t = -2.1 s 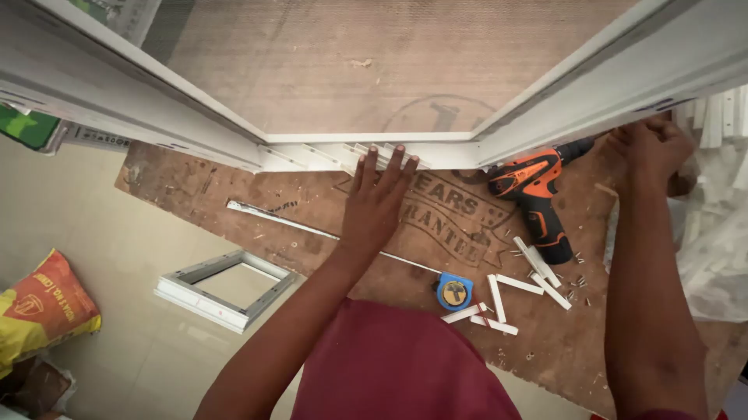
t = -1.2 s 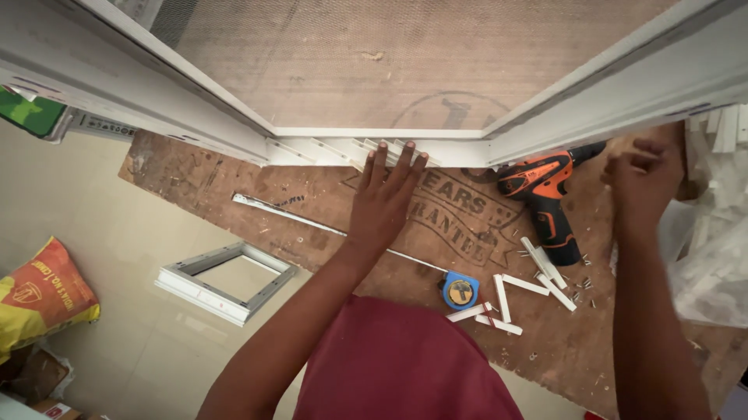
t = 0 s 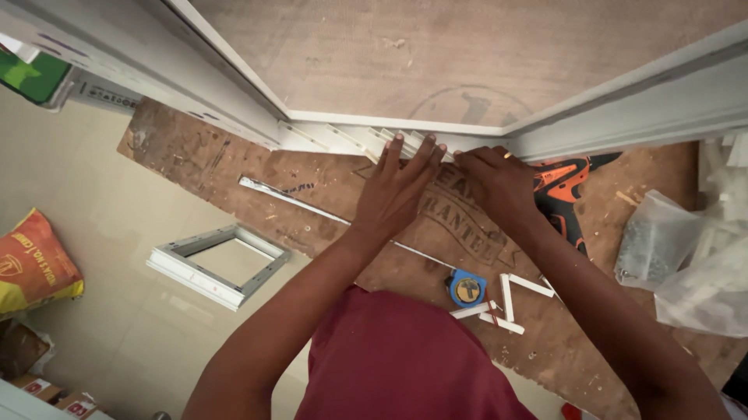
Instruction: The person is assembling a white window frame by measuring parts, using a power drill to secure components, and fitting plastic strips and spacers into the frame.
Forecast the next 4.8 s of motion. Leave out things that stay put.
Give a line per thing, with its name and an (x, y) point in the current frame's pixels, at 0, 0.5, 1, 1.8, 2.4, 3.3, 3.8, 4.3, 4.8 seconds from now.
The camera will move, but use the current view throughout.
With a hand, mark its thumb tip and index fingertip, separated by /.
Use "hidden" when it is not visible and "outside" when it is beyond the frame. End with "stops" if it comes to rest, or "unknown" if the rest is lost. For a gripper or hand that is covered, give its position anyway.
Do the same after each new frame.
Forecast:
orange and black cordless drill: (562, 192) (562, 192) (563, 189) (552, 231) (515, 179) (498, 162) (504, 161) (496, 161) (494, 160)
left hand: (415, 182)/(441, 146) (417, 180)/(439, 145) (416, 178)/(438, 144) (428, 173)/(435, 146) (423, 174)/(435, 144) stops
right hand: (466, 168)/(456, 155) (517, 194)/(516, 179) (539, 217)/(586, 171) (543, 248)/(565, 212) (510, 198)/(522, 153) (491, 180)/(514, 150) (499, 177)/(522, 137) (491, 179)/(516, 143) (488, 182)/(513, 145)

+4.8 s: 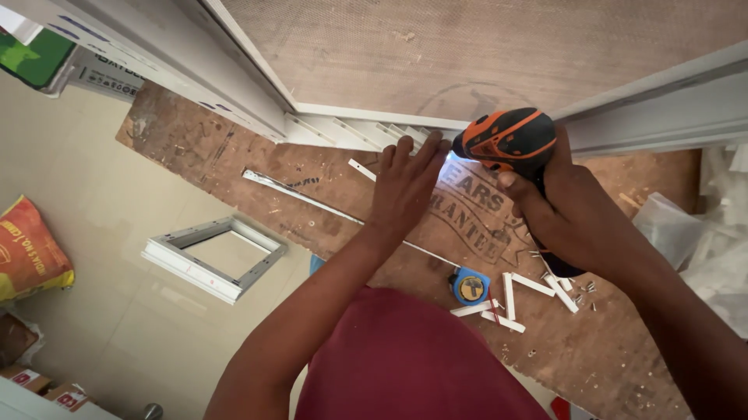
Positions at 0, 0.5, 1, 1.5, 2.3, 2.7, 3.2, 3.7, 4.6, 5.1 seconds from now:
orange and black cordless drill: (515, 150) (507, 150) (536, 144) (598, 239) (579, 223) stops
blue tape measure: (471, 287) (471, 287) (471, 287) (471, 287) (465, 303) (502, 267) (520, 202) (517, 192) (509, 223) (457, 288)
left hand: (426, 171)/(442, 142) (425, 171)/(443, 141) (427, 173)/(444, 141) (359, 200)/(372, 169) (260, 194)/(261, 186) (262, 167)/(254, 153) (277, 148)/(275, 139) (275, 148)/(273, 139) (269, 154)/(264, 140) (270, 185)/(239, 161)
right hand: (504, 175)/(528, 140) (499, 181)/(528, 146) (543, 183)/(557, 144) (584, 269)/(613, 241) (446, 317)/(451, 283) (485, 270)/(486, 246) (504, 191)/(505, 180) (504, 186)/(503, 177) (495, 213)/(498, 202) (449, 288)/(451, 266)

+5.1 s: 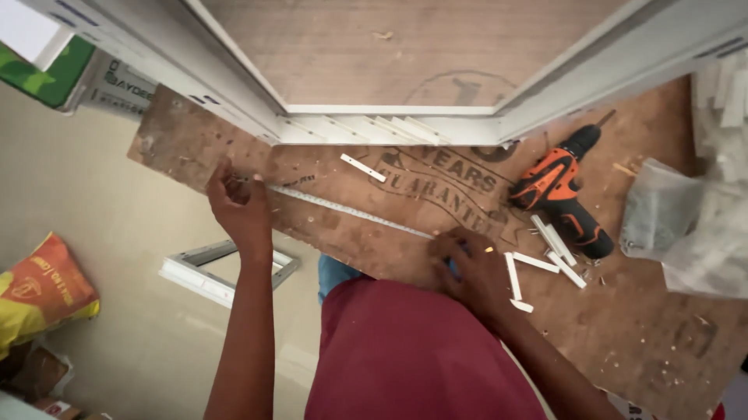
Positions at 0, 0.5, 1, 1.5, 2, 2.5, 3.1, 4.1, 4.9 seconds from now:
orange and black cordless drill: (559, 192) (559, 192) (559, 192) (559, 192) (559, 192) (559, 192) (555, 178) (482, 208) (453, 117)
left hand: (258, 180)/(226, 159) (272, 182)/(244, 161) (278, 193)/(257, 177) (279, 196)/(263, 180) (286, 186)/(269, 170) (288, 187)/(273, 169) (296, 188)/(281, 171) (302, 193)/(290, 171) (301, 191)/(289, 171)
right hand: (440, 262)/(440, 240) (558, 259)/(559, 249) (619, 240)/(617, 233) (625, 235)/(634, 238) (628, 104)/(630, 99) (620, 96)/(626, 99) (565, 194)/(591, 161) (501, 244)/(529, 197) (465, 146)/(482, 119)

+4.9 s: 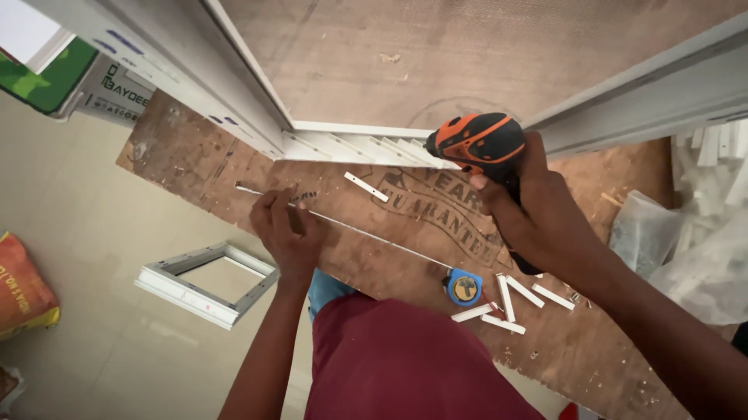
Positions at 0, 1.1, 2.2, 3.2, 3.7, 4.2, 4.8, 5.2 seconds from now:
orange and black cordless drill: (489, 157) (478, 145) (467, 155) (467, 158) (538, 197) (585, 209) (590, 200) (590, 200)
white plastic strip: (416, 152) (416, 152) (416, 152) (416, 152) (416, 152) (416, 152) (429, 158) (438, 161)
left hand: (301, 209)/(291, 188) (304, 206)/(296, 188) (303, 205)/(298, 189) (307, 202)/(298, 187) (315, 202)/(298, 185) (355, 216)/(344, 192) (430, 172)/(435, 151) (419, 176)/(430, 162)
right hand: (481, 179)/(498, 153) (467, 169)/(490, 139) (461, 173)/(482, 144) (457, 180)/(485, 140) (524, 222)/(560, 182) (571, 237)/(593, 206) (471, 205)/(474, 190) (446, 179)/(445, 161)

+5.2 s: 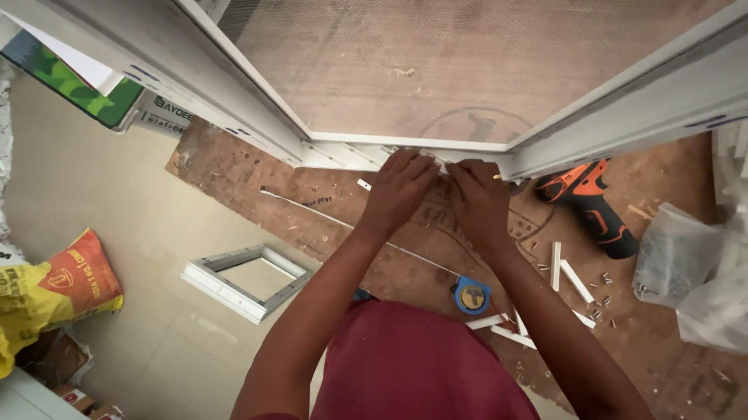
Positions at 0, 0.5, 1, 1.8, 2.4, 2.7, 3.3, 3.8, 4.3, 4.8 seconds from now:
white plastic strip: (437, 165) (469, 168) (461, 164) (449, 162) (451, 160) (454, 161) (447, 158) (457, 158) (447, 160) (452, 165)
white plastic spacer strip: (403, 155) (437, 184) (350, 192) (293, 153) (410, 166) (412, 168) (409, 170) (409, 169) (449, 227) (474, 170)
left hand: (425, 180)/(435, 166) (442, 190)/(438, 178) (361, 187)/(355, 183) (310, 146)/(299, 142) (411, 173)/(411, 161) (412, 169)/(410, 159) (413, 169)/(410, 160) (414, 168)/(410, 164) (464, 208)/(462, 198) (457, 200)/(461, 174)
right hand: (452, 183)/(450, 164) (493, 192)/(491, 183) (488, 187)/(482, 173) (479, 191)/(465, 176) (480, 189)/(470, 168) (482, 190)/(477, 170) (472, 186)/(465, 161) (473, 196)/(474, 164) (459, 217)/(465, 190) (493, 194)/(491, 186)

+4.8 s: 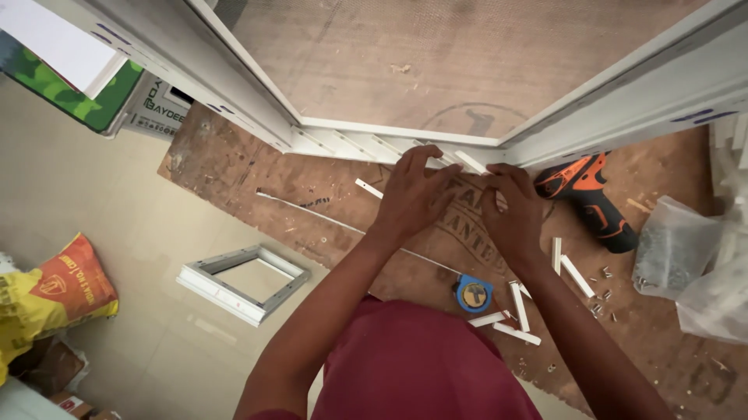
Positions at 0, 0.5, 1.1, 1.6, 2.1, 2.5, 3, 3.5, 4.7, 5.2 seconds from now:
white plastic strip: (556, 257) (556, 257) (556, 257) (556, 257) (556, 257) (556, 257) (556, 257) (562, 257) (496, 168) (490, 165)
left hand: (454, 194)/(457, 167) (449, 194)/(455, 161) (458, 191)/(466, 156) (458, 187)/(464, 155) (462, 187)/(467, 159) (464, 188)/(474, 155) (464, 185)/(473, 153) (463, 181)/(477, 150) (463, 188)/(480, 155) (466, 188)/(480, 151)
right hand: (491, 187)/(488, 179) (486, 188)/(482, 169) (482, 184)/(479, 155) (485, 192)/(491, 177) (484, 175)/(487, 165) (482, 175)/(487, 165) (484, 176)/(489, 165) (569, 230)/(578, 219) (506, 167)/(512, 182) (501, 174)/(506, 177)

